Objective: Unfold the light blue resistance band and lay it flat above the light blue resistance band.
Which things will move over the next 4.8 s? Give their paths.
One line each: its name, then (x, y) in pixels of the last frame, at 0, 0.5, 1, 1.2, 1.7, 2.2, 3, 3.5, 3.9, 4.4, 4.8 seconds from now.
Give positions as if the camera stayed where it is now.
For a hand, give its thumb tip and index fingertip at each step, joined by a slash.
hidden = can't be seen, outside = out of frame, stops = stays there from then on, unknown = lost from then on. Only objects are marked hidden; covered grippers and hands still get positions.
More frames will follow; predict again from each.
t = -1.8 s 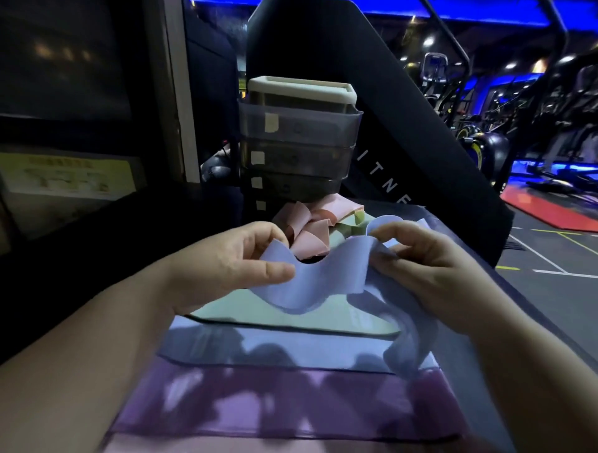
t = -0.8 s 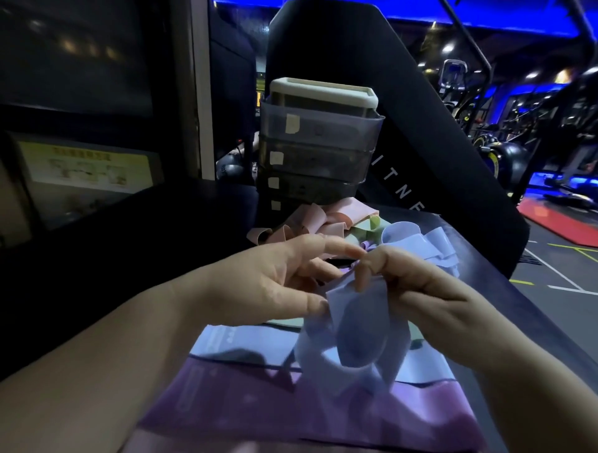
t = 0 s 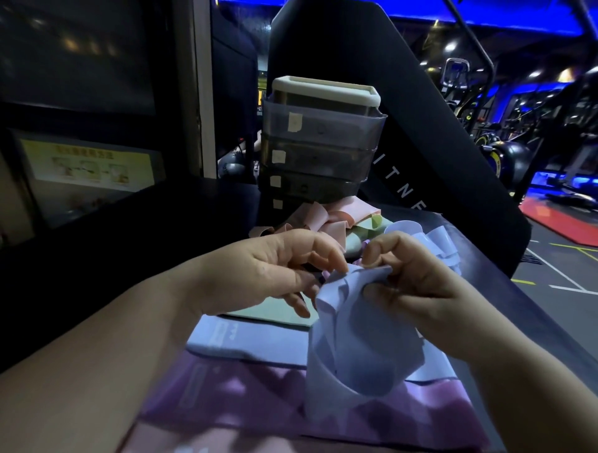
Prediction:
light blue resistance band: (360, 336) (347, 302) (351, 253) (348, 241) (340, 236) (341, 243) (328, 339) (319, 355) (318, 350) (312, 347) (321, 347)
left hand: (315, 285)/(347, 277) (318, 252)/(314, 249) (265, 223)/(256, 207) (249, 218)/(253, 204) (239, 217)/(235, 212) (235, 216)/(228, 210) (199, 321)/(232, 272) (201, 324)/(205, 312) (209, 328)/(202, 308) (207, 321)/(201, 304) (264, 297)/(261, 280)
right hand: (368, 292)/(367, 272) (382, 265)/(389, 261) (447, 239)/(449, 221) (448, 240)/(452, 214) (437, 245)/(439, 226) (449, 257)/(454, 249) (486, 339)/(430, 285) (435, 346)/(425, 347) (429, 339)/(426, 337) (421, 343)/(440, 339) (414, 306)/(441, 312)

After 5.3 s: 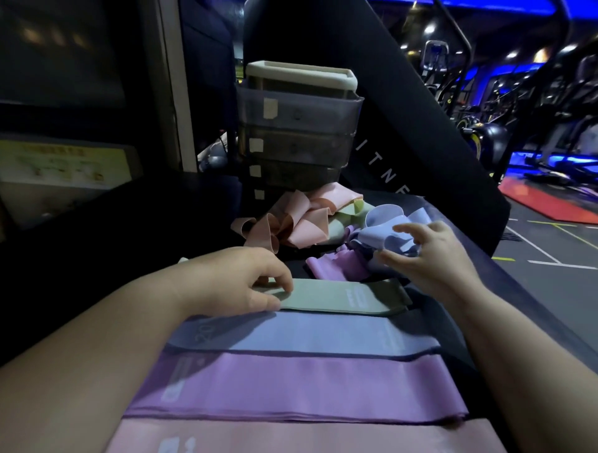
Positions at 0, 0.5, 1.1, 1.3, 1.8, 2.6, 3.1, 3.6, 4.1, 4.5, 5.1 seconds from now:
light blue resistance band: (385, 229) (367, 230) (335, 256) (334, 246) (344, 223) (328, 249) (326, 256) (336, 277) (326, 287) (329, 267) (330, 268)
left hand: (284, 305)/(295, 293) (302, 293)/(313, 268) (299, 263)/(310, 262) (303, 254)/(308, 253) (299, 207)/(306, 242) (293, 231)/(296, 230) (283, 235)/(263, 206) (264, 271)/(285, 240) (265, 271)/(265, 251) (269, 276)/(269, 259) (287, 263)/(309, 220)
right hand: (376, 254)/(390, 229) (376, 225)/(373, 227) (341, 281)/(344, 253) (345, 267)/(351, 261) (370, 232)/(384, 251) (381, 233)/(352, 224) (379, 259)/(369, 225) (393, 235)/(415, 241) (375, 251)/(398, 251) (379, 245)/(393, 244) (382, 306)/(361, 270)

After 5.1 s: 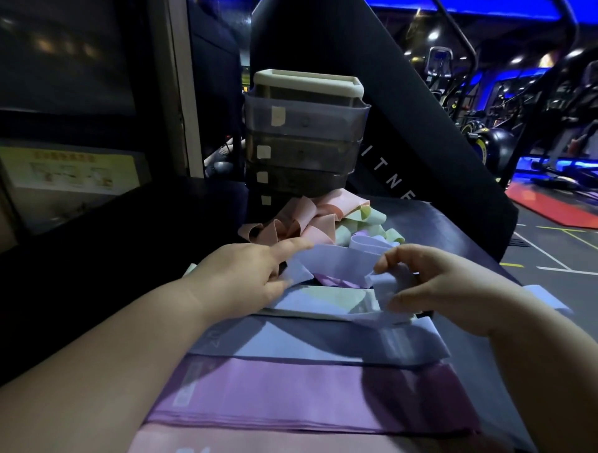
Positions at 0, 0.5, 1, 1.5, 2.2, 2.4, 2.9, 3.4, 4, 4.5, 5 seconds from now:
light blue resistance band: (338, 276) (337, 271) (340, 241) (334, 249) (320, 296) (309, 319) (302, 337) (301, 342) (312, 341) stops
light blue resistance band: (374, 243) (374, 243) (374, 243) (374, 243) (374, 243) (374, 243) (374, 243) (374, 243) (374, 243) (389, 261) (348, 272)
left hand: (295, 269)/(317, 227) (286, 275)/(298, 251) (261, 223)/(263, 221) (235, 216)/(240, 203) (212, 286)/(213, 283) (198, 316)/(198, 303) (190, 315)/(182, 297) (194, 319)/(184, 298) (299, 313)/(302, 299) (301, 321)/(307, 306) (327, 299)/(337, 223)
right hand: (391, 315)/(370, 278) (396, 328)/(366, 279) (414, 264)/(405, 227) (452, 223)/(417, 221) (444, 263)/(441, 263) (435, 301)/(443, 295) (423, 327)/(428, 322) (419, 334)/(430, 323) (406, 253)/(419, 248) (393, 256)/(401, 252) (362, 254)/(355, 243)

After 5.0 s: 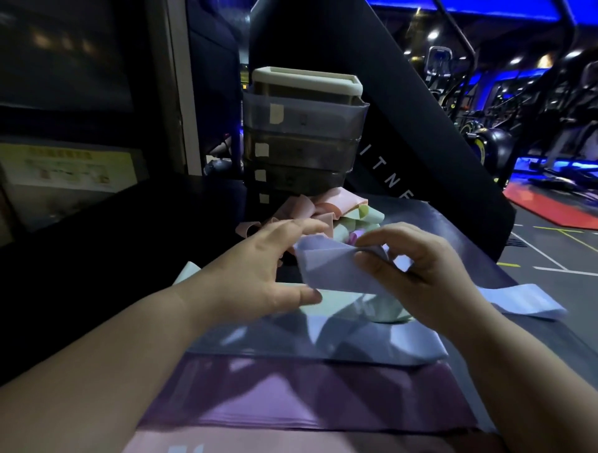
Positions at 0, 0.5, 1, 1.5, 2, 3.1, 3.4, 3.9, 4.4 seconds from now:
light blue resistance band: (344, 269) (329, 274) (393, 260) (373, 284) (351, 295) (348, 282) (334, 265) (318, 266) (319, 265)
left hand: (324, 297)/(335, 221) (320, 279)/(320, 233) (326, 249)/(309, 232) (350, 289)/(346, 262) (316, 266)/(315, 242) (273, 225)/(263, 222) (259, 222)/(264, 195) (234, 218)/(232, 200) (236, 226)/(236, 199)
right hand: (359, 252)/(353, 242) (349, 336)/(341, 247) (400, 227)/(416, 227) (374, 235)/(383, 248) (356, 236)/(341, 248) (392, 275)/(371, 227) (440, 258)/(426, 220) (428, 316)/(405, 257) (404, 271)/(405, 269)

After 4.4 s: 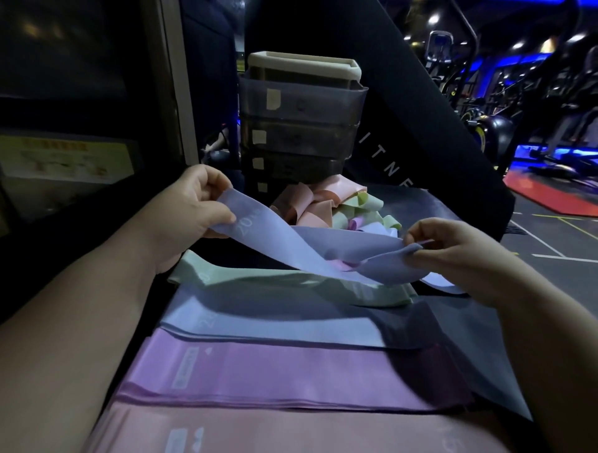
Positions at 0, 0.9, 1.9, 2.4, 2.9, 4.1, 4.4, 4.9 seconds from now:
light blue resistance band: (318, 250) (315, 265) (306, 322) (304, 323) (329, 323) stops
light blue resistance band: (441, 282) (441, 282) (441, 282) (441, 282) (441, 282) (438, 261) (459, 229) (376, 260)
left hand: (234, 213)/(234, 185) (209, 258)/(230, 220) (202, 315)/(206, 289) (223, 293)/(224, 271) (293, 306)/(299, 287) (313, 334)/(340, 310) (315, 330)/(340, 308) (346, 294)/(357, 268)
right hand: (403, 257)/(404, 255) (457, 256)/(417, 224) (414, 309)/(417, 301) (411, 319)/(422, 307) (428, 281)/(427, 261) (423, 206)/(418, 209) (472, 185)/(465, 194) (354, 243)/(363, 243)

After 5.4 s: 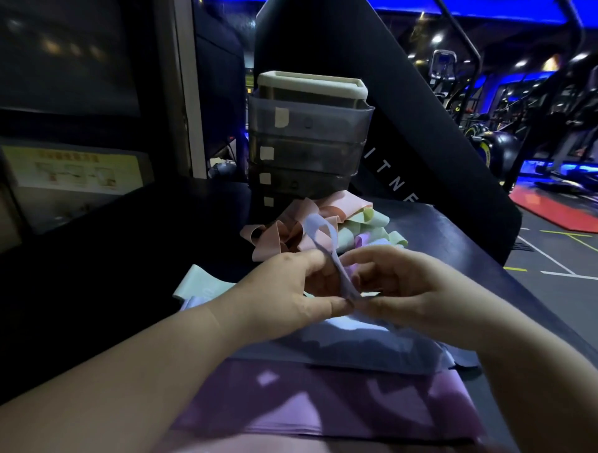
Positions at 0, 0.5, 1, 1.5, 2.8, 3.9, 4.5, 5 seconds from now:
light blue resistance band: (341, 271) (355, 291) (452, 258) (402, 274) (339, 283) (332, 240) (318, 301) (310, 330)
left hand: (353, 306)/(346, 291) (350, 311)/(336, 309) (343, 380)/(360, 317) (353, 304)/(349, 292) (321, 250)/(323, 245) (241, 216)/(236, 207) (209, 275)/(221, 257) (205, 328)/(198, 292)
right hand: (351, 317)/(335, 265) (367, 286)/(359, 269) (480, 204)/(464, 194) (425, 221)/(414, 179) (374, 259)/(363, 229) (429, 222)/(433, 227) (434, 267)/(433, 256) (437, 331)/(423, 312)

